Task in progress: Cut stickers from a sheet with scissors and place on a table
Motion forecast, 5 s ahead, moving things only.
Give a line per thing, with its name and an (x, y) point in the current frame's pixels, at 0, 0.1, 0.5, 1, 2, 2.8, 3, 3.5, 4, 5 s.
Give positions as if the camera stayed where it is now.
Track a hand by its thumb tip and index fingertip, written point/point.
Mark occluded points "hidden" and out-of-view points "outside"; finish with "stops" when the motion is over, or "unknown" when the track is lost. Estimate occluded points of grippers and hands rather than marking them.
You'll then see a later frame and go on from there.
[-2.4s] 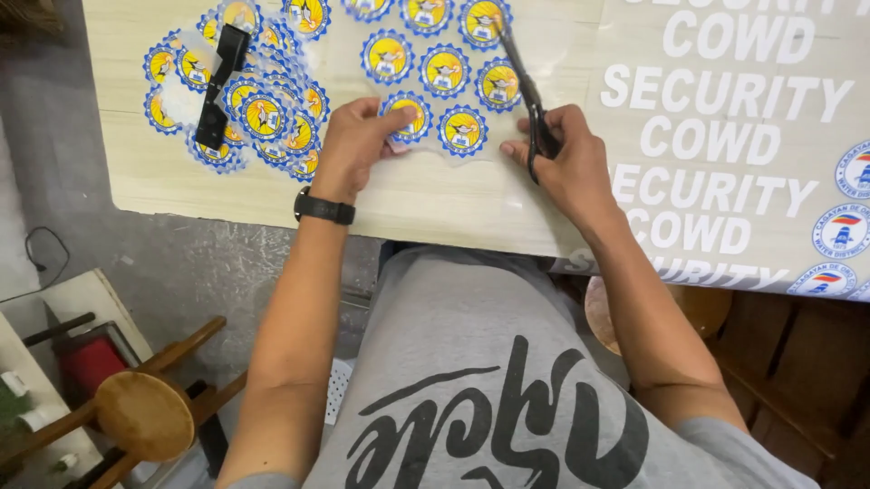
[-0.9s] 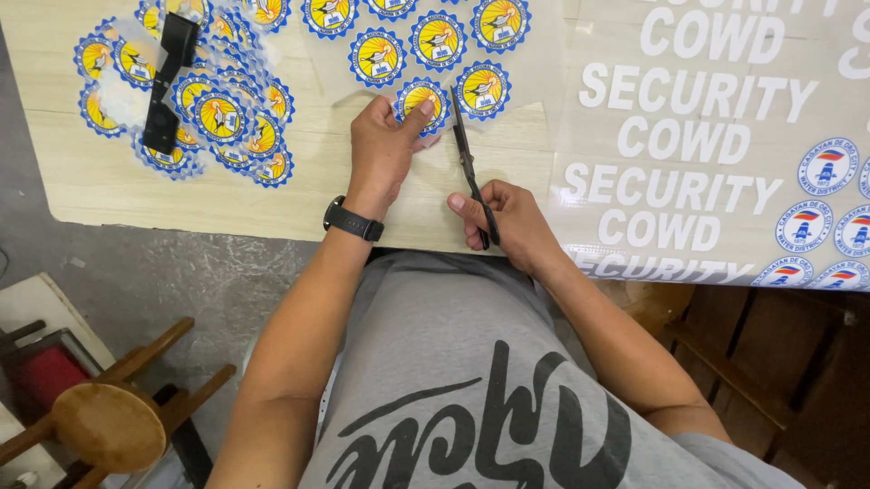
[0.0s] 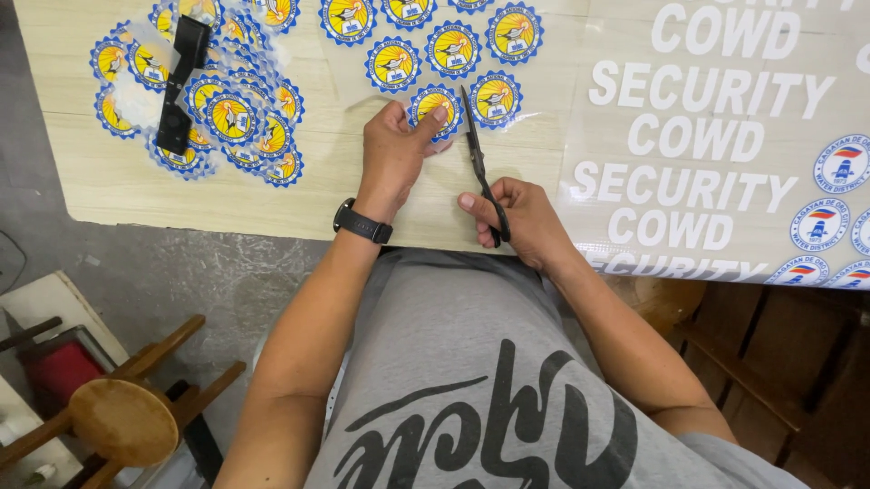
black scissors: (477, 158) (478, 157) (491, 164) (485, 155) (491, 125) (495, 93) (497, 89) (561, 74) (546, 90) (504, 195)
clear sheet of blue and yellow stickers: (447, 49) (450, 51) (456, 68) (457, 79) (473, 67) (459, 58) (460, 59) (463, 58) (459, 74) (424, 51)
round blue and yellow sticker: hidden hidden hidden hidden hidden (411, 124) (409, 124) (278, 125) (265, 129) (265, 129)
left hand: (436, 112)/(424, 117) (440, 112)/(428, 117) (408, 111)/(412, 122) (414, 119)/(416, 130) (415, 119)/(419, 126) (424, 108)/(403, 129) (421, 111)/(413, 128) (281, 116)/(259, 101) (467, 152)/(434, 116) (470, 102)/(425, 117)
right hand: (460, 198)/(481, 211) (460, 196)/(481, 211) (488, 198)/(512, 209) (486, 195)/(511, 201) (516, 172)/(533, 156) (538, 130)/(552, 105) (534, 125)/(546, 91) (567, 136)/(587, 124) (513, 132)/(544, 143) (489, 234)/(523, 248)

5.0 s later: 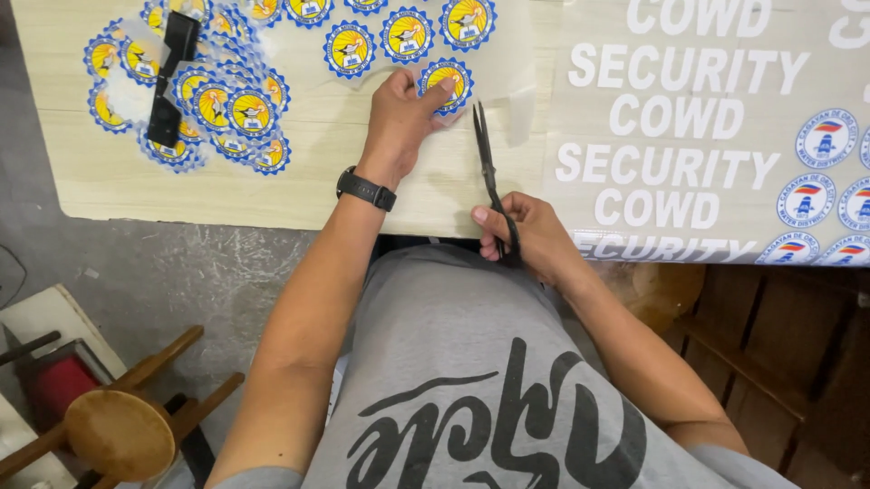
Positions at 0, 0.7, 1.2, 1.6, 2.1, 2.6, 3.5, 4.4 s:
black scissors: (488, 171) (485, 166) (489, 164) (496, 167) (514, 171) (516, 166) (511, 164) (510, 164)
clear sheet of blue and yellow stickers: (405, 33) (399, 42) (411, 50) (419, 55) (436, 61) stops
left hand: (451, 80)/(407, 97) (446, 90)/(410, 110) (452, 103)/(438, 89) (455, 111)/(443, 100) (459, 123)/(430, 126) (460, 132)/(447, 124) (444, 131)/(440, 117) (447, 132)/(435, 126)
right hand: (474, 210)/(508, 224) (465, 202)/(497, 219) (469, 199)/(499, 215) (481, 204)/(517, 215) (506, 212)/(544, 212) (517, 211)/(544, 206) (523, 207)/(546, 207) (524, 207)/(549, 206)

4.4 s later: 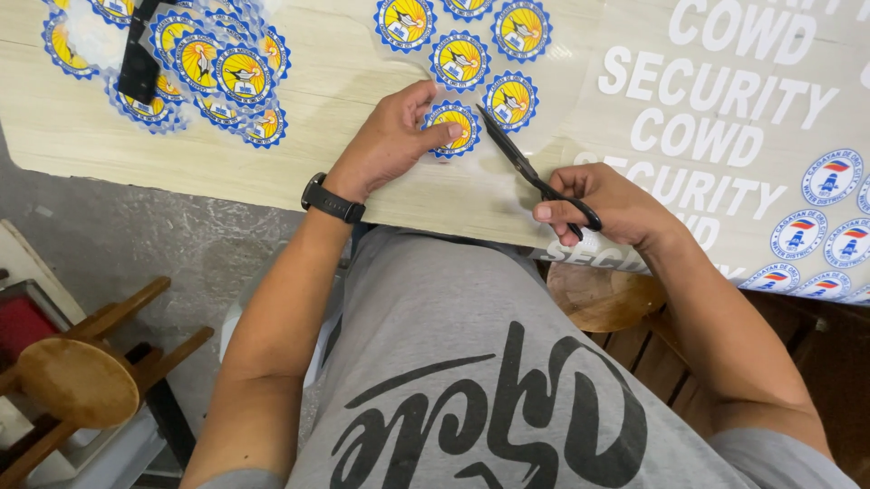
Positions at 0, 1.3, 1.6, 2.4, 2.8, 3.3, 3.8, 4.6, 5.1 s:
black scissors: (525, 167) (532, 152) (536, 144) (542, 114) (573, 93) (623, 124) (510, 142) (451, 169) (456, 175)
clear sheet of blue and yellow stickers: (464, 45) (483, 53) (490, 58) (491, 43) (491, 43) (491, 43) (488, 51) (471, 24) (480, 14)
round blue and yellow sticker: hidden (447, 135) (450, 142) (334, 129) (299, 119) (259, 109) stops
left hand: (465, 127)/(452, 117) (452, 137)/(453, 84) (456, 145)/(464, 93) (343, 130)/(333, 43) (293, 61)/outside (482, 168)/(453, 113) outside (388, 52)/(381, 45) (399, 43)/(385, 52)
right hand: (534, 215)/(559, 216) (553, 198)/(575, 189) (559, 192)/(585, 175) (546, 177)/(578, 168) (541, 146)/(577, 155) (574, 178)/(600, 184) (489, 205)/(517, 201) (441, 220)/(459, 218) (444, 203)/(456, 218)

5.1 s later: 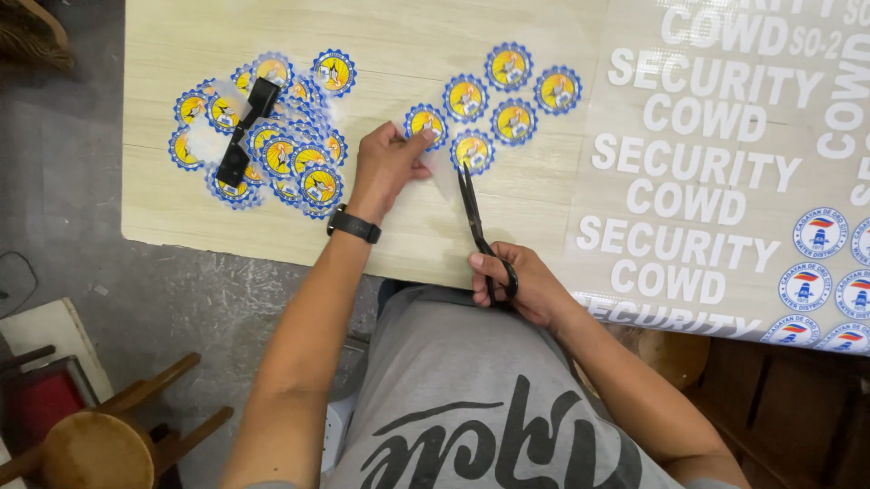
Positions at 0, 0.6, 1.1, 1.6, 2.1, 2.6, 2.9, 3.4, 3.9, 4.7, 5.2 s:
black scissors: (477, 231) (472, 215) (475, 215) (476, 212) (481, 215) (480, 216) (484, 219) (475, 198) (467, 178) (466, 166) (466, 164)
clear sheet of blue and yellow stickers: (492, 109) (472, 100) (468, 102) (471, 107) (474, 115) (471, 120) (483, 125) (487, 118) stops
round blue and yellow sticker: hidden hidden hidden hidden hidden hidden hidden (423, 160) (420, 143) (419, 141) (416, 149)
left hand: (429, 132)/(417, 140) (457, 170)/(448, 178) (462, 176)/(444, 172) (459, 179)/(438, 166) (445, 170)/(437, 174) (438, 171)/(432, 174) (440, 176)/(433, 175) (424, 138)/(427, 146) (425, 126)/(428, 134) stops
right hand: (468, 254)/(478, 269) (456, 236)/(462, 261) (456, 244)/(470, 263) (461, 244)/(477, 260) (467, 247)/(484, 262) (469, 253)/(486, 262) (477, 256)/(497, 261) (470, 236)/(491, 238) (464, 222)/(482, 224) (467, 210)/(486, 208) (468, 212)/(487, 205)

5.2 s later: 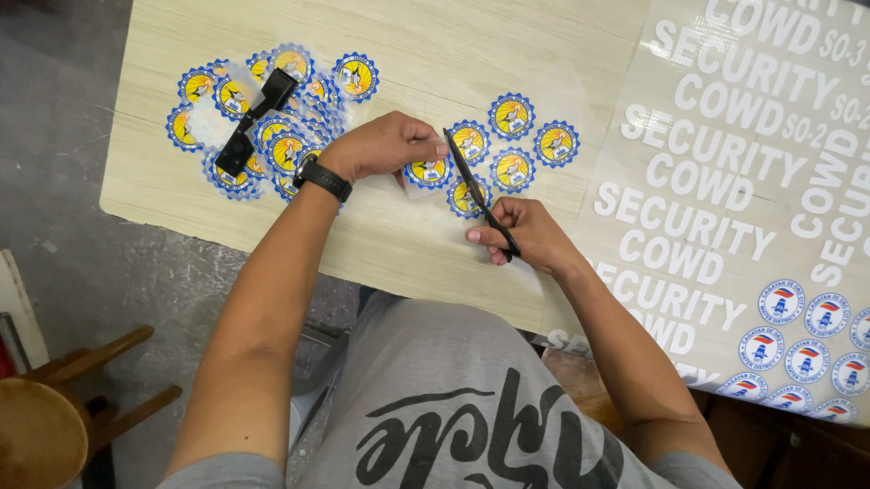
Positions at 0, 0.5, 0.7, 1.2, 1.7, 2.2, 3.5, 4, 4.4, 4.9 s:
black scissors: (474, 189) (528, 131) (541, 129) (499, 195) (487, 229) (474, 244) (473, 235) (478, 234) stops
clear sheet of blue and yellow stickers: (504, 152) (508, 158) (511, 154) (484, 156) (468, 142) (464, 140) (483, 162) (488, 161) (493, 168) (492, 174)
round blue and yellow sticker: (428, 167) (350, 173) (282, 171) stops
left hand: (441, 150)/(442, 154) (374, 167)/(374, 132) (466, 186)/(428, 163) (440, 198)/(410, 141) (424, 150)/(416, 122) (429, 155)/(416, 139) (438, 181)/(431, 165) (440, 177)/(432, 162) (439, 179)/(433, 161) (446, 184)/(429, 145)
right hand: (470, 236)/(488, 231) (500, 184)/(533, 179) (505, 175)/(527, 170) (479, 244)/(496, 240) (477, 270)/(502, 275) (463, 277)/(481, 281) (462, 272)/(478, 278) (466, 272)/(482, 277) (469, 272)/(484, 276) (472, 273)/(500, 275)

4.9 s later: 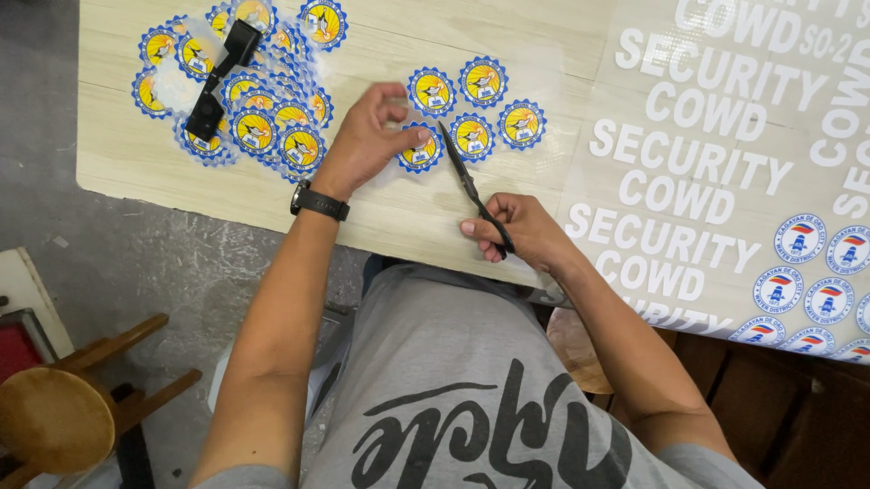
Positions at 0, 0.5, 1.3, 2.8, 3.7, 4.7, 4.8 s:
black scissors: (468, 182) (478, 169) (475, 159) (477, 179) (463, 173) (475, 117) (474, 109)
clear sheet of blue and yellow stickers: (473, 113) (461, 114) (451, 124) (445, 137) stops
round blue and yellow sticker: hidden (408, 146) (405, 150) (389, 180) (409, 114) (319, 95) (298, 101)
left hand: (429, 132)/(408, 93) (420, 135)/(421, 97) (420, 147)/(432, 104) (381, 178)/(369, 185) (419, 110)/(404, 105) (336, 98)/(293, 80) (312, 100)/(263, 87)
right hand: (461, 226)/(491, 227) (487, 207)/(510, 204) (492, 200)/(514, 187) (446, 246)/(468, 214) (445, 241)/(462, 211) (452, 176)/(494, 174) (449, 172)/(477, 164)

